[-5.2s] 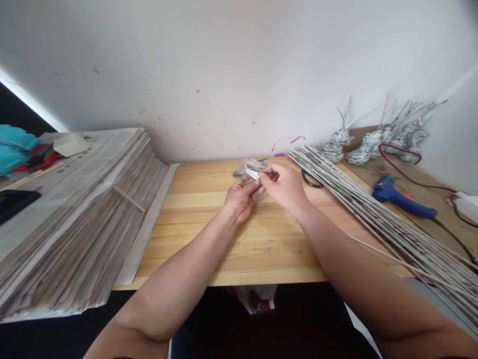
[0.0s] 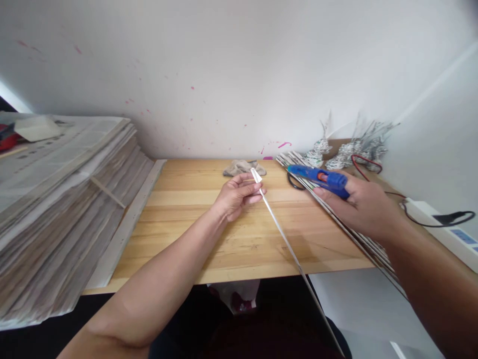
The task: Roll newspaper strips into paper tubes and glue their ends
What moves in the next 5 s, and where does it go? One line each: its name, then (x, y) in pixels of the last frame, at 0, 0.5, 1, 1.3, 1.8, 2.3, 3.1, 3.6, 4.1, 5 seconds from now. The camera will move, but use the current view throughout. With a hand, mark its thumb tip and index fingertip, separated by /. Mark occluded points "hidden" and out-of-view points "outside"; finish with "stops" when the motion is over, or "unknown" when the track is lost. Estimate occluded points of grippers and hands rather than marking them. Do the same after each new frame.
rolled paper tube: (294, 257) (294, 258) (294, 259) (295, 257) (294, 244) (295, 243) (294, 245) (297, 241) (295, 240) (297, 244)
blue hot glue gun: (326, 181) (362, 194) (360, 197) (367, 198) stops
left hand: (260, 186)/(255, 178) (259, 187)/(254, 181) (260, 187)/(255, 181) (259, 186)/(255, 181) (253, 180)/(249, 178) (251, 183)/(249, 180) (251, 182)/(248, 180) (252, 183)/(246, 181) (251, 181)/(245, 183) (239, 167)/(241, 167)
right hand: (316, 189)/(316, 178) (363, 199)/(368, 186) (364, 204)/(368, 192) (297, 195)/(297, 200) (248, 192)/(259, 199) (252, 191)/(256, 202) (251, 193)/(253, 203) (253, 190)/(253, 203) (253, 188)/(251, 201) (255, 185)/(259, 197)

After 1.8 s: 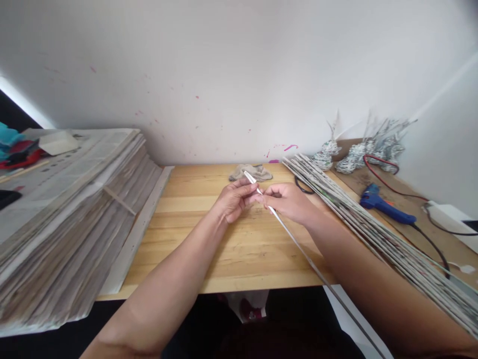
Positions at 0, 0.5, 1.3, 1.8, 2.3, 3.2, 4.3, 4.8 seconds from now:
rolled paper tube: (305, 253) (306, 251) (305, 254) (308, 250) (306, 249) (308, 253) (297, 260) (300, 258)
left hand: (259, 185)/(255, 183) (258, 188)/(255, 185) (258, 188)/(254, 186) (259, 189)/(253, 187) (258, 187)/(252, 189) (246, 173)/(247, 172) (256, 180)/(250, 185) (250, 173)/(254, 183)
right hand: (255, 198)/(266, 205) (259, 198)/(264, 208) (258, 199)/(260, 209) (260, 196)/(261, 209) (260, 194)/(258, 207) (262, 191)/(266, 203) (255, 197)/(253, 210) (261, 192)/(259, 206)

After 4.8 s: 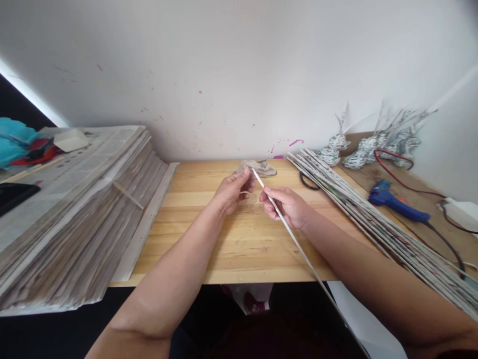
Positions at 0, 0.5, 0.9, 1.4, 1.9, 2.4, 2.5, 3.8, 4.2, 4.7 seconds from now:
rolled paper tube: (302, 253) (305, 257) (281, 219) (365, 211) (363, 200) (371, 210) (371, 210) hidden hidden hidden
long newspaper strip: (149, 218) (149, 218) (149, 218) (149, 218) (149, 218) (149, 218) (149, 218) (149, 218) (149, 214) (182, 227)
left hand: (253, 168)/(257, 178) (265, 183)/(267, 185) (237, 168)/(239, 171) (231, 171)/(235, 170) (237, 169)/(237, 176) (235, 170)/(237, 180) (235, 170)/(237, 180) (227, 171)/(231, 170) (173, 204)/(165, 210) (191, 226)/(181, 223)
right hand: (264, 187)/(263, 201) (265, 185)/(263, 199) (262, 198)/(261, 209) (354, 201)/(364, 215) (371, 203)/(369, 200) (387, 215)/(383, 217) (392, 217)/(387, 218) (252, 187)/(258, 196) stops

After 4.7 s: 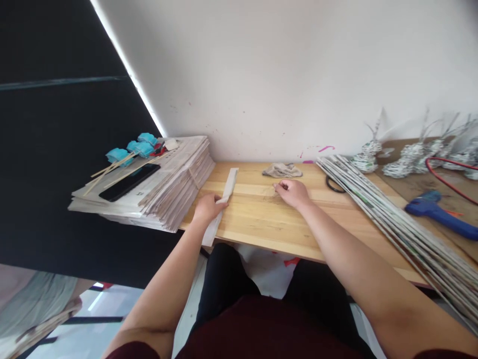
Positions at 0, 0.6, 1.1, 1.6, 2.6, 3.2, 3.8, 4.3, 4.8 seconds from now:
long newspaper strip: (221, 205) (258, 213) (270, 227) (283, 239) (269, 225) (274, 232) (272, 222) (277, 219) (276, 219)
left hand: (227, 205)/(221, 202) (266, 201)/(264, 192) (276, 227)/(275, 215) (267, 190)/(262, 192) (261, 194)/(255, 190) (279, 281)/(277, 284) (255, 199)/(253, 191) (267, 162)/(270, 174) (278, 175)/(279, 175)
right hand: (275, 185)/(278, 192) (271, 177)/(267, 196) (268, 188)/(269, 191) (266, 189)/(268, 196) (261, 196)/(267, 198) (265, 189)/(273, 193) (266, 189)/(273, 193) (278, 178)/(284, 184) (278, 178)/(284, 184)

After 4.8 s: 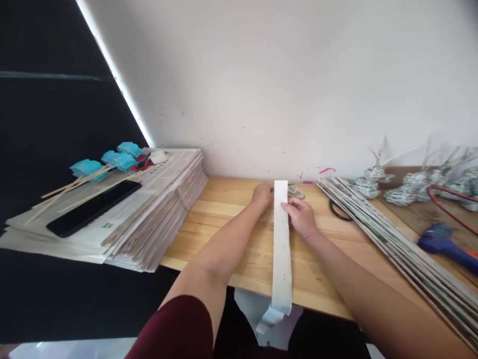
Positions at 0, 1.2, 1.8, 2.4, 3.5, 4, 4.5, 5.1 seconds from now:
left hand: (279, 196)/(279, 196) (281, 200)/(283, 199) (282, 200)/(286, 202) (281, 200)/(287, 201) (288, 203)/(291, 206) stops
right hand: (282, 203)/(288, 210) (289, 193)/(286, 194) (293, 188)/(289, 192) (292, 189)/(286, 192) (287, 198)/(284, 202) stops

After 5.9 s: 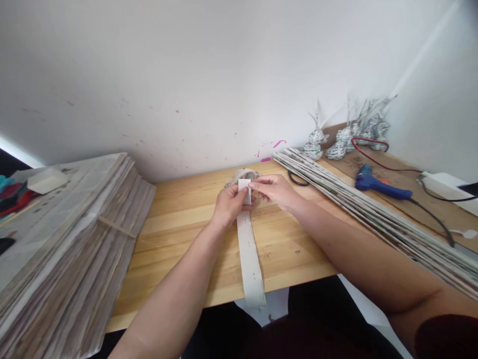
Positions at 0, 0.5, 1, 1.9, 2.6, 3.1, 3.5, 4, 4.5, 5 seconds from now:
left hand: (250, 187)/(254, 190) (251, 188)/(255, 191) (251, 187)/(256, 193) (261, 194)/(259, 198) (257, 193)/(256, 195) (255, 194)/(257, 195) (256, 194)/(258, 196) (257, 196)/(259, 197) (261, 197)/(260, 198) (257, 193)/(256, 196)

